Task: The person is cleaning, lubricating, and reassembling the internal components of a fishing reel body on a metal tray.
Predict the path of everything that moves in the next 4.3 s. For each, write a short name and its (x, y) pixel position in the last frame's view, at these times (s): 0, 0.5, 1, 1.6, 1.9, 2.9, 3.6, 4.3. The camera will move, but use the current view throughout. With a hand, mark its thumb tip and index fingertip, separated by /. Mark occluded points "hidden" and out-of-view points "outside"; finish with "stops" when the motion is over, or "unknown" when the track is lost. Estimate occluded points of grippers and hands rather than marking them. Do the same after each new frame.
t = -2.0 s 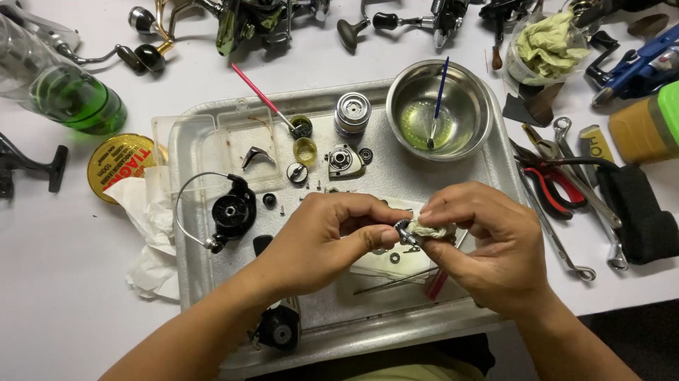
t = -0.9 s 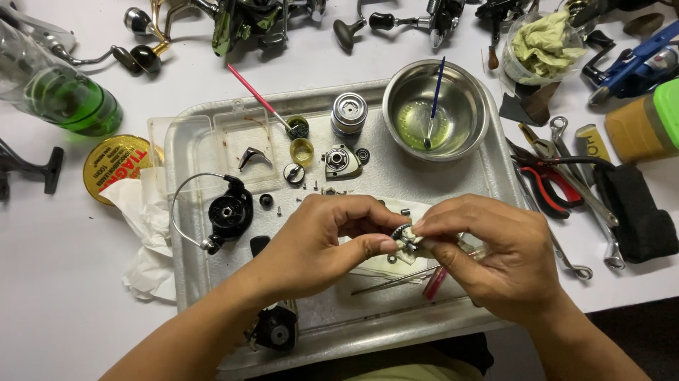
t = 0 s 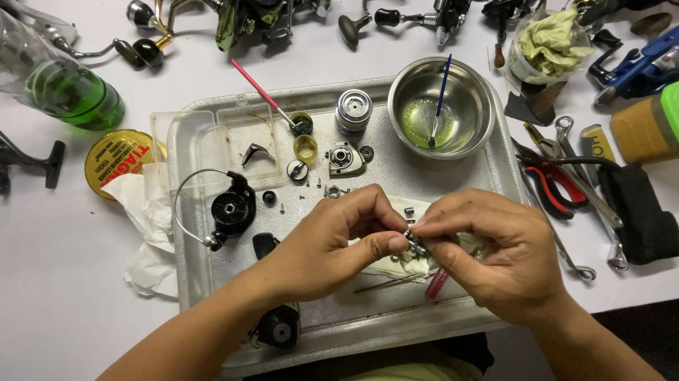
silver drive gear: (413, 242) (413, 242) (412, 233) (404, 230) (401, 216) (404, 223) (402, 228) (396, 225)
crumpled pale green tissue: (458, 243) (430, 253) (457, 242) (438, 239) (445, 222) (504, 222) (459, 223) (461, 220)
left hand: (403, 241)/(399, 236) (400, 239)/(395, 239) (405, 246)/(397, 232) (412, 252)/(406, 222) (393, 225)/(405, 203) (391, 219)/(411, 208) (393, 217)/(404, 215) (387, 224)/(387, 209)
right hand: (425, 238)/(417, 229) (430, 235)/(425, 228) (416, 247)/(438, 222) (403, 246)/(432, 217) (430, 232)/(462, 202) (514, 221)/(507, 212) (458, 214)/(451, 211) (448, 209)/(435, 194)

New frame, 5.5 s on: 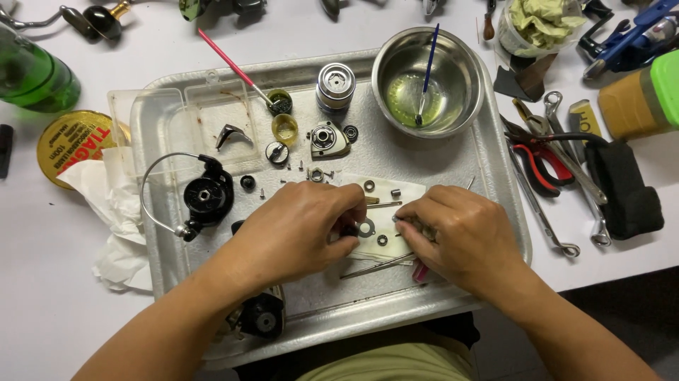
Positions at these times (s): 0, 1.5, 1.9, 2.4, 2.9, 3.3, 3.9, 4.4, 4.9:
crumpled pale green tissue: (426, 230) (461, 207) (446, 237) (456, 241) (465, 223) (447, 232) (443, 241) (451, 236) (443, 231)
small metal slider block: hidden (381, 212) (384, 222) (385, 220) (388, 218) (384, 213) (391, 208) (389, 209) (396, 215)
left hand: (354, 243)/(354, 225) (384, 221)/(386, 206) (381, 237)/(376, 221) (384, 226)/(381, 215) (385, 224)/(376, 211) (370, 210)/(358, 209) (388, 217)/(398, 201) (381, 211)/(394, 197) (395, 225)/(387, 207)
right hand: (401, 223)/(408, 217) (421, 197)/(403, 194) (390, 232)/(389, 212) (409, 227)/(399, 223) (411, 220)/(413, 209) (396, 230)/(399, 225) (387, 223)/(395, 217) (403, 214)/(408, 208) (398, 220)/(397, 207)

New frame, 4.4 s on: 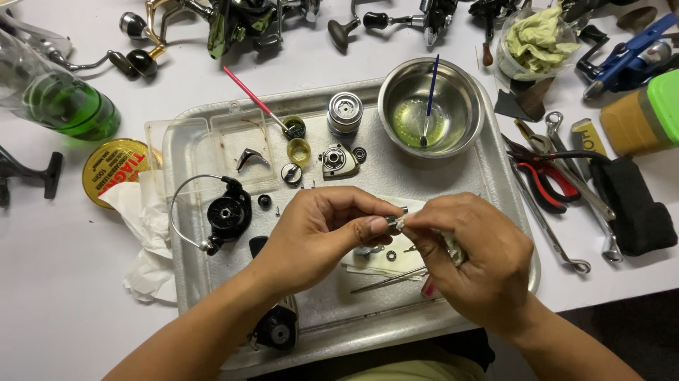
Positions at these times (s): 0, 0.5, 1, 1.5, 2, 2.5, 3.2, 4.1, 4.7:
crumpled pale green tissue: (453, 249) (446, 243) (446, 235) (454, 235) hidden hidden (469, 227) (372, 271) (406, 248)
small metal slider block: (393, 222) (400, 229) (408, 229) (403, 224) stops
left hand: (387, 225)/(400, 212) (401, 239)/(393, 222) (391, 221)/(384, 206) (377, 211)/(379, 201) (375, 210)/(378, 202) (374, 209)/(378, 203) (383, 212)/(366, 229) (405, 246)/(378, 244) (352, 215)/(373, 239)
right hand: (408, 227)/(412, 222) (403, 234)/(403, 222) (411, 237)/(414, 225) (425, 238)/(428, 221) (414, 249)/(424, 246) (403, 248)/(415, 242) (449, 236)/(461, 218) (401, 242)/(393, 227) (432, 224)/(429, 213)

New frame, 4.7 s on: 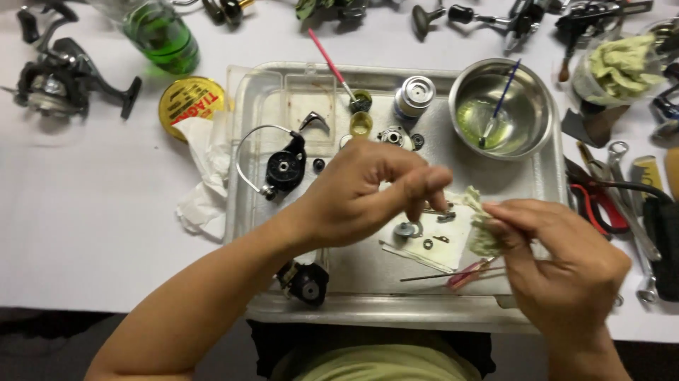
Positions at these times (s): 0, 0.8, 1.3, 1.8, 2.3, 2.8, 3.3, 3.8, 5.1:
crumpled pale green tissue: (480, 224) (503, 225) stops
fishing reel body: (304, 283) (304, 283) (296, 272) (375, 187) (387, 208) (386, 220) (387, 232) (383, 232) (389, 217)
left hand: (442, 179)/(442, 213) (236, 216)/(229, 203) (229, 242)/(213, 217) (389, 204)/(403, 184) (392, 232)/(420, 188) (377, 234)/(381, 199) (370, 241)/(381, 209) (374, 239)/(399, 213) (376, 234)/(385, 202)
right hand: (490, 215)/(490, 204) (396, 243)/(381, 238) (319, 253)/(337, 250) (415, 189)/(409, 176) (430, 200)/(435, 191) (435, 224)/(432, 210) (421, 240)/(453, 236) (422, 236)/(448, 229) (332, 39)/(346, 38)

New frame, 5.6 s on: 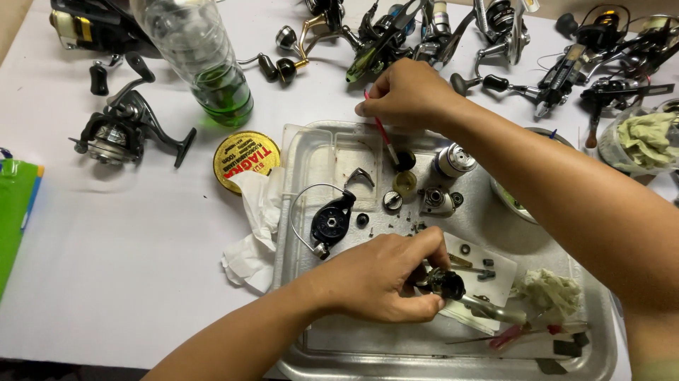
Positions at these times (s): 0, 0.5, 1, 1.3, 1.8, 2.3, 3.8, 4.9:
pink-handled brush: (381, 127) (431, 107) (452, 145) (445, 141) (441, 143) (442, 142) (446, 137) (577, 328)
left hand: (437, 306)/(440, 268) (438, 307)/(441, 271) (439, 309)/(439, 275) (439, 309)/(439, 274) (437, 309)/(439, 273) (438, 309)/(439, 273) (436, 310)/(436, 273) (435, 306)/(461, 285)
right hand: (357, 110)/(381, 123) (428, 78)/(431, 87) (457, 134)/(454, 133) (453, 132)/(449, 132) (440, 137)/(438, 138) (443, 136)/(440, 138) (439, 134)/(449, 129) (624, 345)/(664, 316)

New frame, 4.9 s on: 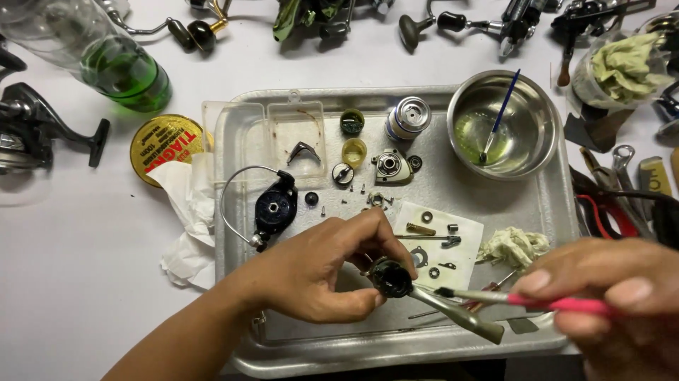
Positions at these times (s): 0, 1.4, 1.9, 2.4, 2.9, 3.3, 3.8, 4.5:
pink-handled brush: (530, 302) (460, 327) (462, 326) (460, 324) (456, 326) (461, 325) stops
left hand: (376, 295)/(406, 267) (381, 299)/(408, 270) (385, 302)/(407, 268) (386, 304)/(406, 268) (384, 303)/(400, 267) (385, 305)/(401, 269) (390, 305)/(400, 268) (390, 303)/(408, 267)
right hand: (579, 319)/(617, 291) (466, 364)/(450, 339) (458, 356)/(453, 327) (453, 349)/(455, 319) (470, 368)/(446, 325) (464, 348)/(460, 330) (453, 346)/(465, 314) (472, 353)/(453, 322)

